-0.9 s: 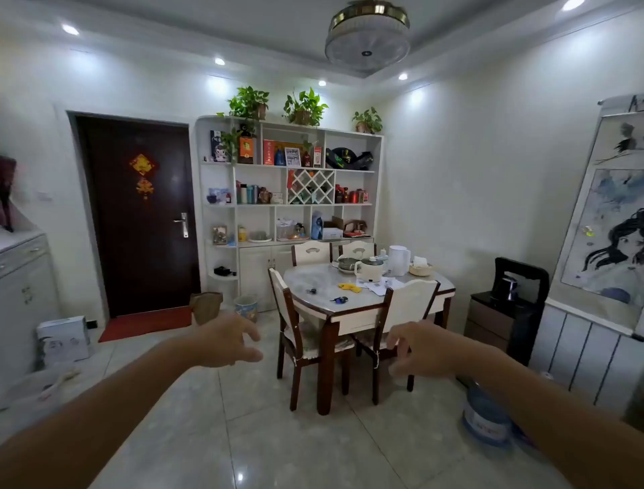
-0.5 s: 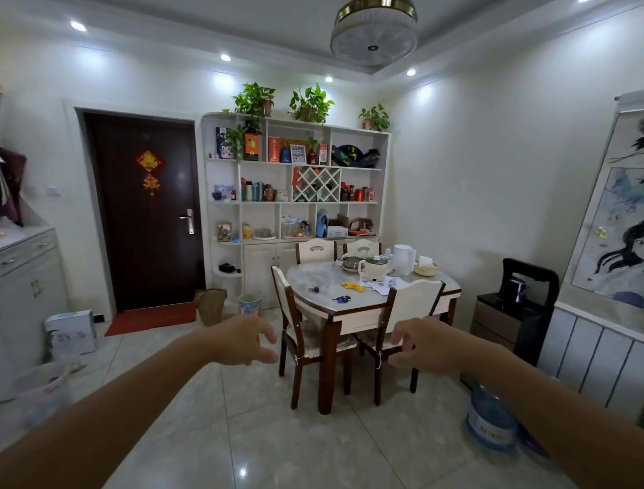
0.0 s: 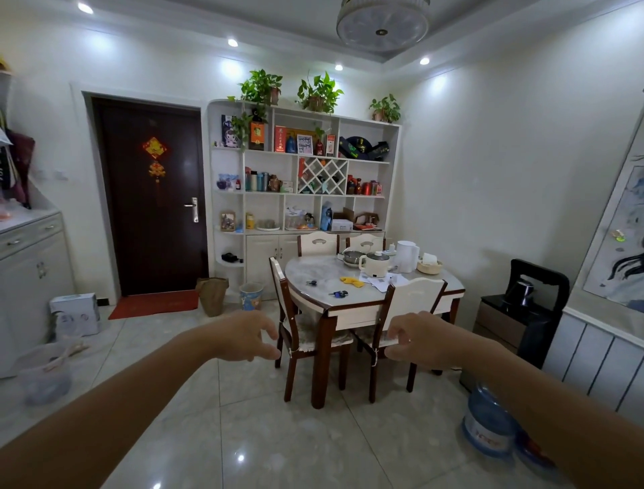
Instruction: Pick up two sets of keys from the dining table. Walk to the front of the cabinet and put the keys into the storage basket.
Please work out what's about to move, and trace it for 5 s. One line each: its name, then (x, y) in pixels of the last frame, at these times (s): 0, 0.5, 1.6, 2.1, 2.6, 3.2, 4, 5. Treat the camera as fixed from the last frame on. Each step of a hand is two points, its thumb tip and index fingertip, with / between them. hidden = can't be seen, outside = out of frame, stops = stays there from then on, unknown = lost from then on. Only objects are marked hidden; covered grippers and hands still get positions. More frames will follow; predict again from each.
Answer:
small key set with purple fob: (312, 283) (312, 283) (312, 283) (312, 283) (312, 283) (314, 283) (311, 287) (231, 249)
large key set with black and blue fobs: (339, 294) (339, 294) (339, 294) (339, 294) (339, 294) (337, 295) (335, 292) (257, 240)
left hand: (281, 353)/(281, 339) (289, 320)/(289, 312) (308, 245)/(307, 244) (314, 244)/(313, 244) (315, 255)/(316, 254) (318, 279)/(317, 273) (312, 282)/(312, 279) (232, 245)/(233, 245)
right hand: (382, 349)/(386, 338) (359, 320)/(362, 314) (338, 248)/(341, 247) (335, 246)/(337, 245) (333, 260)/(335, 257) (337, 290)/(335, 285) (335, 286)/(335, 285) (255, 240)/(255, 238)

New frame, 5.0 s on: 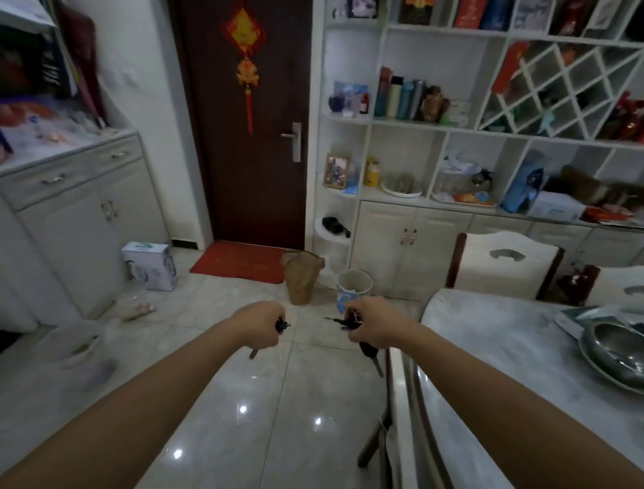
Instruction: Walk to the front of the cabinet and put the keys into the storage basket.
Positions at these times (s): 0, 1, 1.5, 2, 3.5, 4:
small key set with purple fob: (280, 326) (97, 241) (66, 206) (38, 179) outside hidden
large key set with black and blue fobs: (355, 324) (161, 219) (118, 187) (78, 162) (3, 131) outside
left hand: (272, 335)/(278, 332) (89, 242)/(97, 240) (57, 202)/(67, 202) (33, 176)/(38, 174) outside outside
right hand: (346, 334)/(349, 328) (156, 225)/(156, 221) (116, 191)/(113, 187) (74, 165)/(74, 161) (1, 132)/outside outside

